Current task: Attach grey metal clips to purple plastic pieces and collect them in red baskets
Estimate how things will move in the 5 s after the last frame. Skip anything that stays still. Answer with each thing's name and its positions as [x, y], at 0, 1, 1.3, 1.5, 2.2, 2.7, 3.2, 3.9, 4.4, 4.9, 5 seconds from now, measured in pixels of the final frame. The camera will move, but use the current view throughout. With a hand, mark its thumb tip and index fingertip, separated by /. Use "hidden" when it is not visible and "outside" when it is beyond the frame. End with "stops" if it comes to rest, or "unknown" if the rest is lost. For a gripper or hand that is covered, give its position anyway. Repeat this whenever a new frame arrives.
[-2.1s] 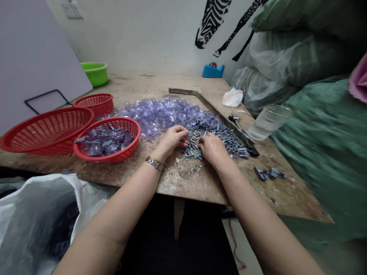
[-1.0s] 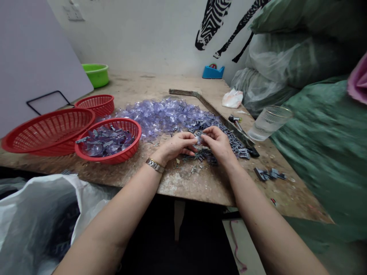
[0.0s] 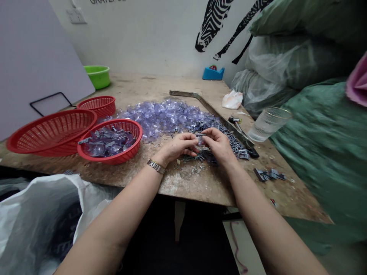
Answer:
left hand: [202, 141]/[196, 143] [195, 135]/[191, 137] [195, 136]/[190, 137] [197, 140]/[192, 139] [195, 138]/[190, 137] [193, 138]/[191, 139] [196, 138]/[192, 141] [193, 136]/[190, 138] [193, 135]/[189, 138] [197, 136]/[190, 140] [196, 137]/[190, 140]
right hand: [201, 137]/[201, 135] [204, 135]/[207, 135] [199, 137]/[201, 138] [200, 138]/[201, 138] [201, 137]/[204, 138] [198, 138]/[202, 140] [198, 138]/[202, 140] [198, 137]/[203, 140] [197, 139]/[201, 142] stops

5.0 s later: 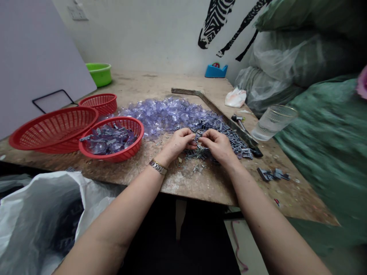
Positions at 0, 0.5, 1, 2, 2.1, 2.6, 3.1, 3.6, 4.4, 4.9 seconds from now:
translucent purple plastic piece: [196, 139] [196, 139] [195, 140] [196, 137] [195, 137] [197, 138] [197, 137] [198, 136] [198, 137] [186, 122]
grey metal clip: [198, 138] [198, 139] [198, 140] [198, 135] [197, 135] [198, 137] [199, 135] [199, 134] [199, 134] [187, 119]
left hand: [199, 135]/[193, 139] [198, 136]/[193, 140] [196, 138]/[193, 141] [200, 136]/[192, 140] [199, 136]/[193, 139] [200, 137]/[194, 141] [202, 135]/[195, 140] [199, 136]/[195, 140] [200, 138]/[196, 140] [189, 122]/[187, 125]
right hand: [199, 138]/[203, 141] [199, 139]/[202, 142] [199, 140]/[202, 143] [197, 139]/[198, 136] [197, 139]/[197, 136] [198, 140]/[195, 137] [200, 138]/[199, 140] [199, 137]/[202, 135] [201, 137]/[203, 138] [206, 133]/[207, 126]

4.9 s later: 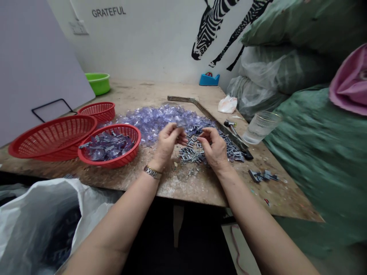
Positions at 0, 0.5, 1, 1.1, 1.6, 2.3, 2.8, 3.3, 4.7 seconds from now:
translucent purple plastic piece: hidden hidden hidden hidden hidden [192, 142] [190, 140] [191, 143] [189, 135]
left hand: [183, 128]/[181, 131] [152, 117]/[153, 116] [183, 144]/[186, 144] [184, 146]/[186, 146] [186, 148]/[187, 150] [191, 143]/[191, 145] [191, 138]/[188, 142] [194, 141]/[192, 145] [188, 133]/[187, 133]
right hand: [199, 138]/[200, 132] [195, 146]/[192, 147] [191, 150]/[189, 151] [191, 150]/[189, 149] [189, 150]/[188, 151] [197, 141]/[197, 144] [197, 141]/[193, 136] [194, 142]/[191, 145] [201, 137]/[201, 138]

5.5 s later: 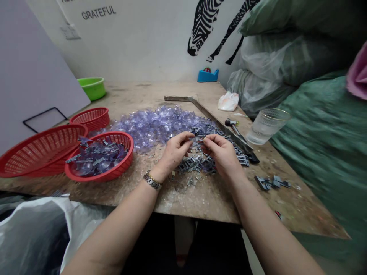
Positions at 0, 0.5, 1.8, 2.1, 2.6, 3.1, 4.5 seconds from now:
left hand: [192, 143]/[195, 138] [193, 141]/[190, 138] [196, 140]/[191, 143] [195, 139]/[189, 142] [193, 142]/[190, 146] [194, 143]/[192, 147] [196, 140]/[194, 146]
right hand: [201, 139]/[204, 141] [201, 138]/[204, 141] [199, 140]/[202, 142] [198, 140]/[201, 142] [197, 141]/[201, 143] [197, 141]/[201, 143] [197, 143]/[197, 137]

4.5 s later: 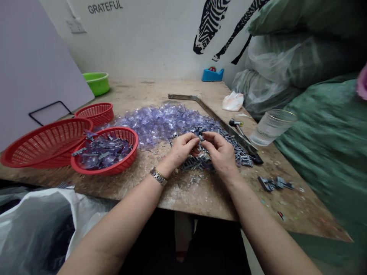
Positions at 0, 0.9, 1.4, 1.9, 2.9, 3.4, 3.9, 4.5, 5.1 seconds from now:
grey metal clip: hidden hidden hidden hidden hidden hidden hidden [194, 141] [188, 134]
left hand: [201, 138]/[198, 144] [200, 141]/[198, 147] [202, 140]/[199, 146] [201, 144]/[198, 147] [176, 133]/[179, 136] [174, 139]/[178, 141] [177, 143]/[177, 143] [181, 133]/[183, 137] [188, 134]/[185, 137]
right hand: [202, 141]/[201, 136] [200, 144]/[200, 142] [203, 141]/[203, 138] [204, 141]/[205, 140] [200, 144]/[198, 143] [196, 149]/[193, 150] [196, 149]/[193, 151] [195, 144]/[193, 142] [186, 139]/[188, 137]

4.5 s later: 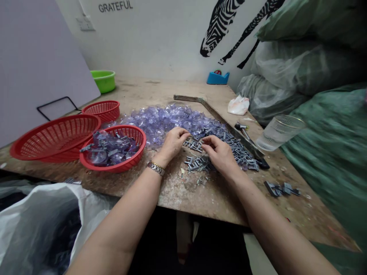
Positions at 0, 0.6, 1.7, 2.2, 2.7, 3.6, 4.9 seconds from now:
translucent purple plastic piece: [190, 136] [193, 137] [195, 139] [196, 142] [187, 142] [194, 144] [195, 139]
grey metal clip: [201, 143] [196, 135] [200, 138] [199, 142] [201, 142] stops
left hand: [188, 134]/[190, 138] [196, 135]/[192, 138] [196, 139]/[195, 141] [196, 139]/[195, 143] [187, 143]/[184, 142] [195, 140]/[190, 140] [194, 141]/[194, 144]
right hand: [202, 145]/[200, 143] [194, 140]/[195, 138] [200, 138]/[201, 139] [198, 144]/[198, 145] [202, 143]/[202, 144] [199, 143]/[202, 144] [202, 141]/[204, 144]

